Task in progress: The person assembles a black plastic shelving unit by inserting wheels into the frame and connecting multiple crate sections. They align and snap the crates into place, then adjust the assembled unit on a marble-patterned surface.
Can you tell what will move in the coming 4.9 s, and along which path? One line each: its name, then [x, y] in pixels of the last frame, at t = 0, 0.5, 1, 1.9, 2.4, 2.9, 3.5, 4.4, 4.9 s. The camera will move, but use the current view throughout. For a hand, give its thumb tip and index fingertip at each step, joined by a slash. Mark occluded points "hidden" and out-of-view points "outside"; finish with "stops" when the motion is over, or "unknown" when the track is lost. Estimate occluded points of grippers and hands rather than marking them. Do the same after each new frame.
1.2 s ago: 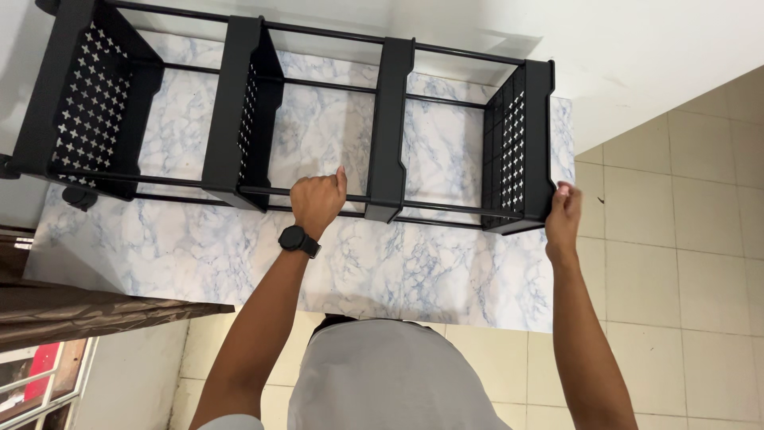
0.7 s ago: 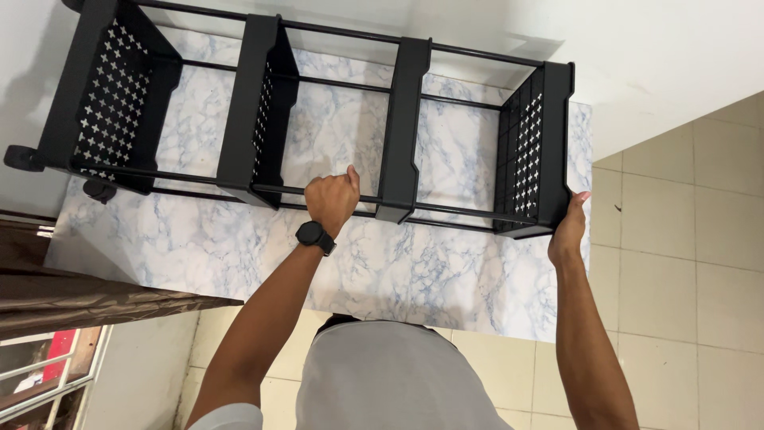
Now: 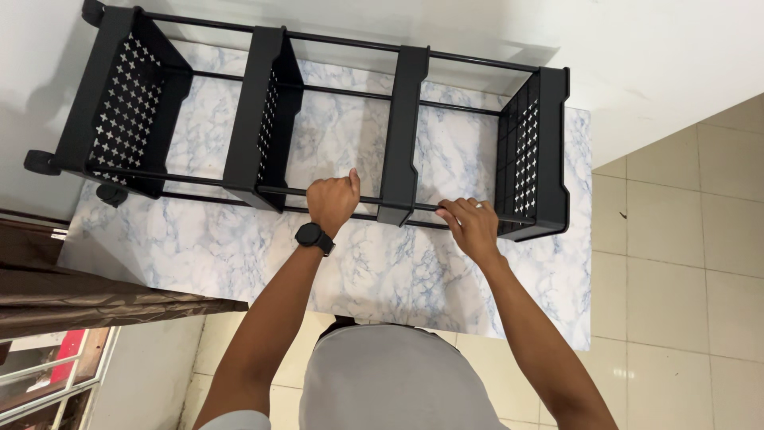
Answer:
black four-tier wheeled shelving unit: [331, 128] [328, 127] [330, 126] [325, 131] [319, 133] [335, 129] [364, 136] [351, 145] [344, 146]
left hand: [354, 170]/[343, 198] [353, 171]/[342, 197] [356, 173]/[344, 200] [352, 178]/[345, 183] [217, 158]/[213, 162] [229, 162]/[220, 186] [272, 190]/[264, 210] [240, 195]/[241, 214] [244, 193]/[242, 213]
right hand: [437, 211]/[443, 205] [441, 205]/[441, 202] [574, 188]/[586, 179] [539, 190]/[562, 180] [337, 213]/[337, 202] [316, 194]/[322, 189] [368, 204]/[376, 209] [329, 212]/[335, 216] [321, 233]/[321, 210]

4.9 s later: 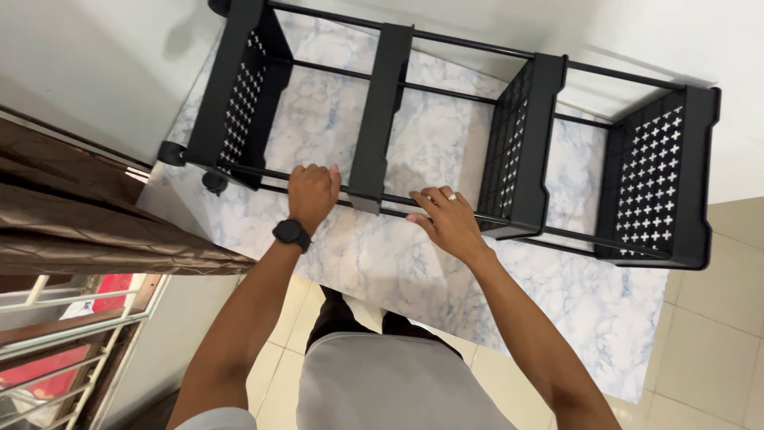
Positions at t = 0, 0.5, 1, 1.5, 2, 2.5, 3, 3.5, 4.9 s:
black four-tier wheeled shelving unit: [445, 134] [458, 134] [456, 129] [457, 123] [457, 128] [454, 128] [431, 119] [421, 118] [450, 120]
left hand: [336, 167]/[329, 186] [362, 177]/[345, 192] [363, 171]/[346, 189] [344, 162]/[328, 182] [328, 158]/[310, 178] [312, 158]/[302, 174] [192, 138]/[178, 131] [189, 157]/[176, 144] [320, 175]/[310, 170]
right hand: [408, 218]/[412, 195] [424, 203]/[428, 199] [424, 193]/[426, 197] [422, 188]/[426, 194] [419, 197]/[424, 194] [418, 192]/[427, 203] [380, 180]/[379, 174] [296, 176]/[292, 162] [429, 194]/[434, 191]

